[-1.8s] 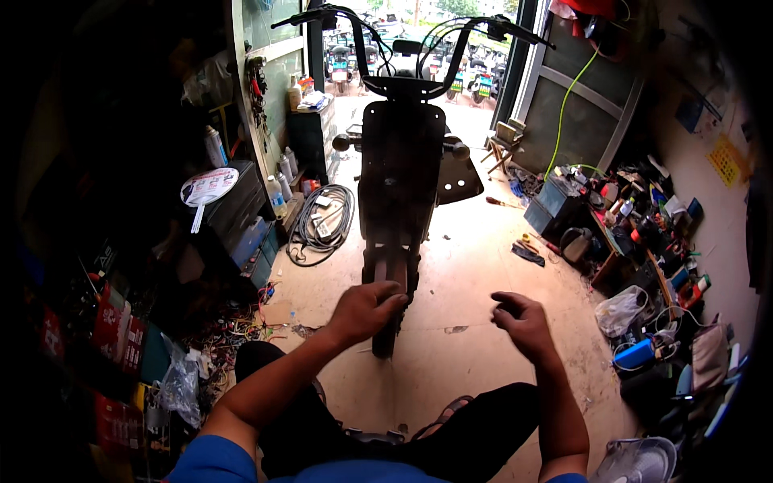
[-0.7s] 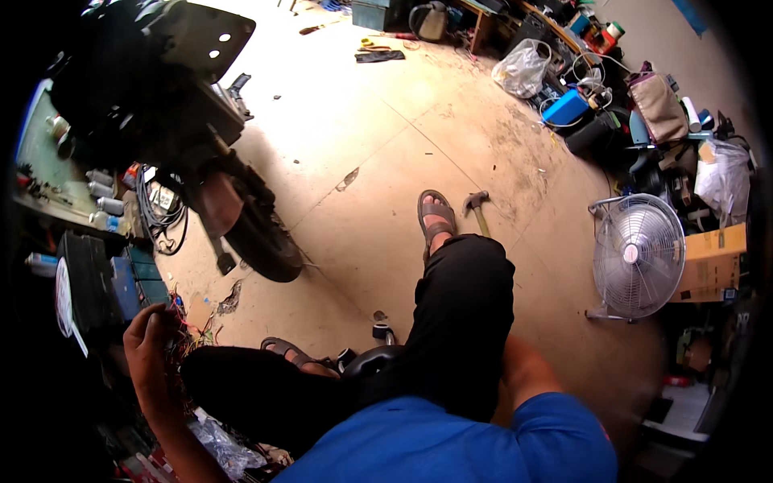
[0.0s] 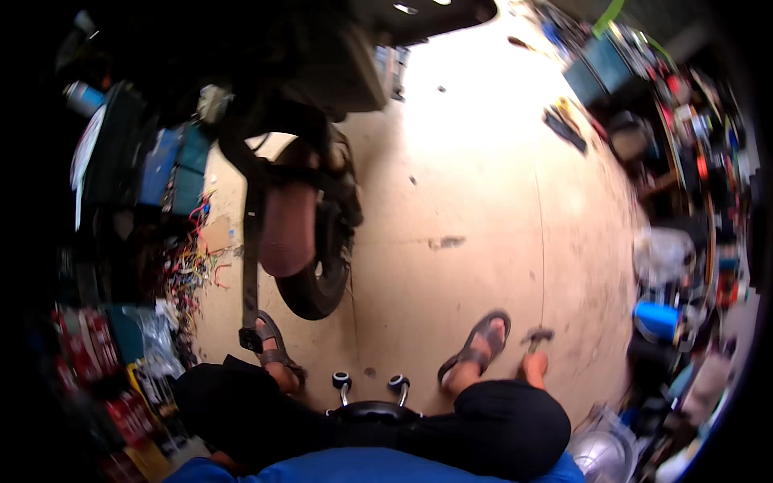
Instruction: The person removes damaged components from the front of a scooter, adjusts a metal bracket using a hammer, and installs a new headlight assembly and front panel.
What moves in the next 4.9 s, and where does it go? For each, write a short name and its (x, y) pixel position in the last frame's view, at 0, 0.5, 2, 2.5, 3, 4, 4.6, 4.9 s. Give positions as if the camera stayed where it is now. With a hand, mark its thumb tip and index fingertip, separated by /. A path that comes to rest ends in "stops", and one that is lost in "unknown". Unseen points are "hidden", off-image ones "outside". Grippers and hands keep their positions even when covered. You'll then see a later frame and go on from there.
pink front panel with headlight: (435, 12) (435, 12) outside outside (316, 91) (234, 50) (251, 38) (261, 25)
left hand: (272, 350)/(278, 357) (294, 373)/(303, 377) (179, 426)/(271, 208) unknown
right hand: (527, 353)/(529, 357) (475, 78)/(476, 60) unknown

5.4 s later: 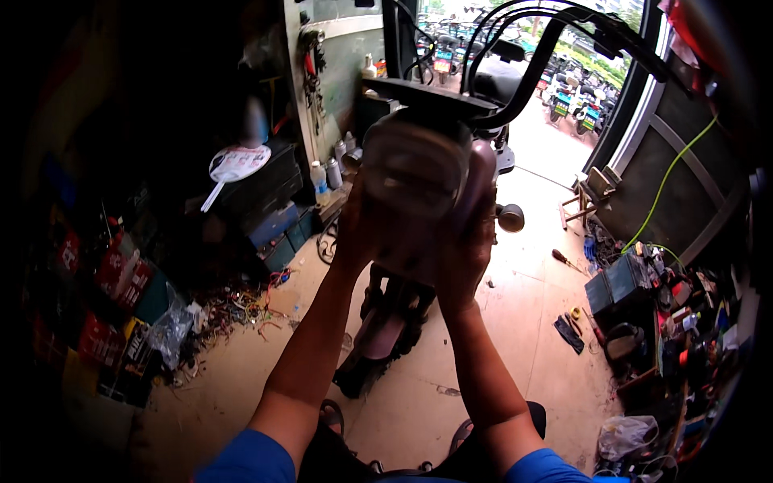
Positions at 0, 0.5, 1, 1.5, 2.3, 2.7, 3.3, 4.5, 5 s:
pink front panel with headlight: (419, 196) (416, 197) (411, 198) (407, 191) (392, 196) (410, 200) (413, 198) (421, 195) (423, 196)
left hand: (382, 192)/(377, 170) (387, 209)/(375, 181) (382, 201)/(379, 194) (368, 198)/(371, 187) (345, 185)/(350, 180) (372, 171)/(356, 151) (372, 113)/(394, 114) (392, 114)/(414, 120) (402, 115)/(417, 115)
right hand: (448, 217)/(493, 190) (439, 238)/(484, 213) (428, 235)/(466, 220) (424, 230)/(456, 223) (422, 232)/(458, 221) (461, 217)/(492, 195) (475, 142)/(483, 160) (499, 151)/(480, 155) (513, 161)/(493, 148)

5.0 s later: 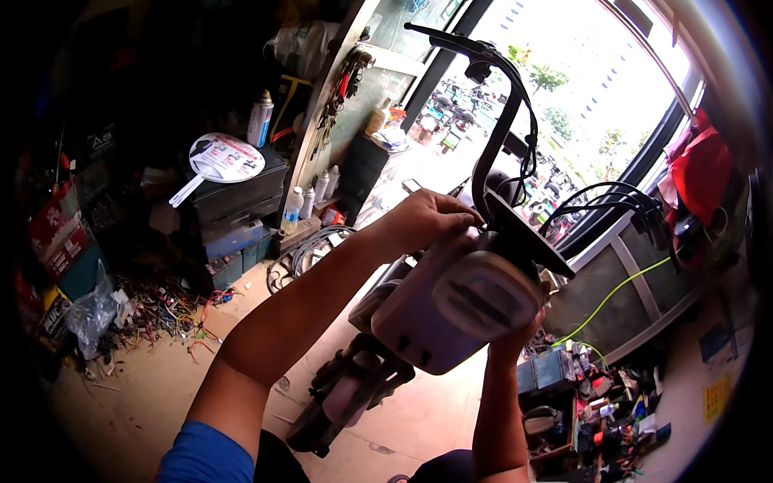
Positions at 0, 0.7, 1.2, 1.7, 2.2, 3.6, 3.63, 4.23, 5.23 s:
left hand: (474, 223)/(481, 226) (480, 211)/(478, 216) (464, 245)/(465, 221) (457, 248)/(445, 228) (408, 295)/(405, 284) (414, 264)/(408, 270) (415, 262)/(406, 265) (451, 195)/(455, 216) (462, 194)/(450, 216)
right hand: (537, 290)/(520, 270) (525, 299)/(520, 279) (546, 300)/(529, 276) (499, 295)/(523, 276) (462, 351)/(475, 336) (478, 340)/(496, 333) (490, 341)/(512, 333) (540, 271)/(510, 282) (539, 264)/(513, 276)

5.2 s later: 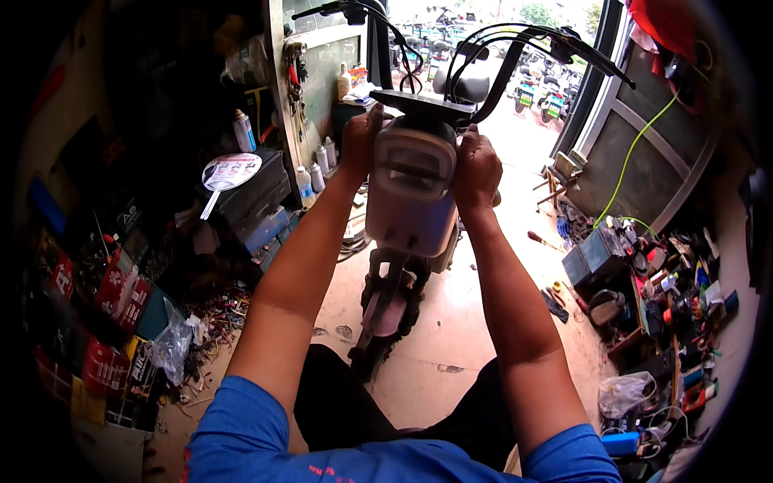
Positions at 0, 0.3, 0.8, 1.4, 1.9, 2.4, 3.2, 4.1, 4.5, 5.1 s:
left hand: (377, 104)/(389, 126) (376, 106)/(387, 129) (375, 193)/(376, 183) (365, 184)/(379, 193) (356, 185)/(370, 192) (378, 182)/(380, 189) (387, 110)/(391, 134) (387, 126)/(395, 115) (384, 130)/(390, 113) (378, 134)/(387, 125)
right hand: (472, 128)/(464, 150) (477, 131)/(465, 151) (443, 216)/(462, 199) (427, 213)/(449, 208) (436, 214)/(452, 213) (477, 133)/(464, 140) (481, 136)/(471, 149) (467, 140)/(463, 133) (470, 144)/(466, 129) (460, 155)/(468, 139)

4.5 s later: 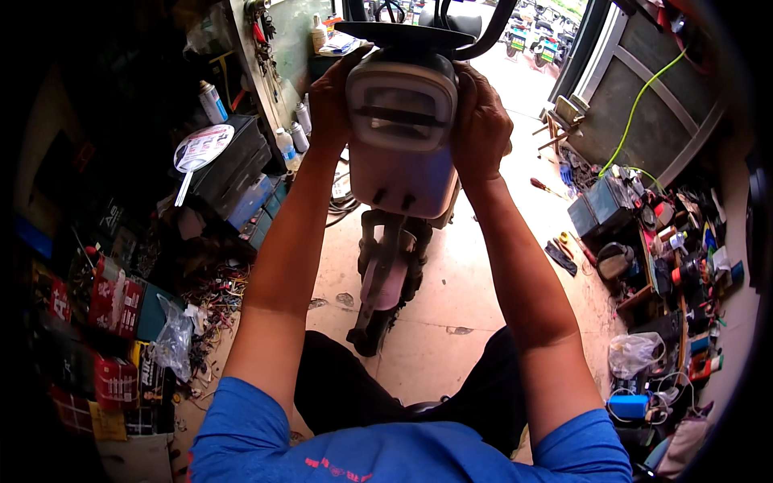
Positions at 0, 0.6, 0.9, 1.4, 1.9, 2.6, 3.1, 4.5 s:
pink front panel with headlight: (402, 136) (402, 138) (400, 137) (401, 139) (395, 135) (395, 135) (394, 132) (375, 146)
electric scooter: (414, 130) (414, 130) (414, 130) (414, 130) (414, 130) (414, 130) (414, 130) (424, 173)
left hand: (360, 72)/(366, 52) (353, 77)/(364, 67) (357, 60)/(379, 68) (349, 69)/(376, 71) (351, 143)/(366, 147) (337, 146)/(352, 147) (346, 128)/(360, 126) (364, 297)/(362, 305)
right hand: (469, 79)/(463, 62) (457, 93)/(465, 75) (457, 83)/(443, 88) (454, 94)/(456, 85) (428, 187)/(457, 161) (413, 169)/(444, 159) (419, 171)/(444, 160) (525, 387)/(529, 387)

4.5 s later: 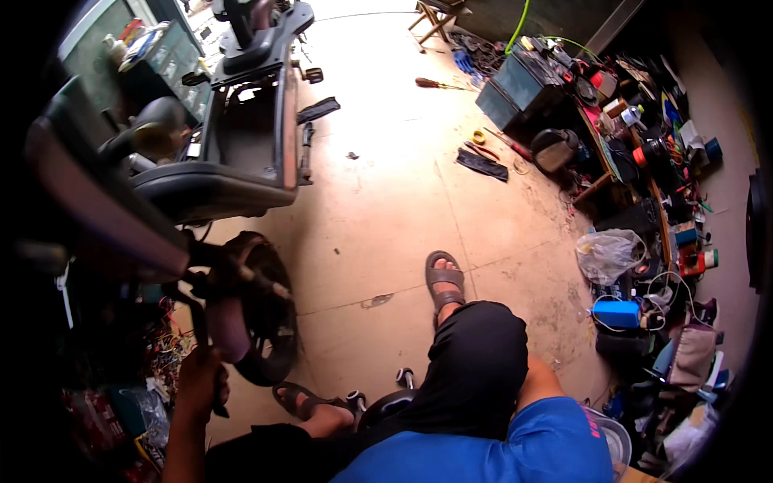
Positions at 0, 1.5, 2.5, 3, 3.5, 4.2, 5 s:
pink front panel with headlight: (103, 205) (103, 205) (103, 205) (103, 205) (103, 205) outside outside
electric scooter: (217, 163) (243, 160) (184, 171) (179, 294) outside hidden outside
left hand: (214, 354)/(219, 360) (231, 366)/(195, 359) (221, 352)/(211, 354) (227, 399)/(217, 402) (248, 482)/outside unknown
right hand: (487, 328)/(492, 325) (497, 230)/(497, 224) unknown

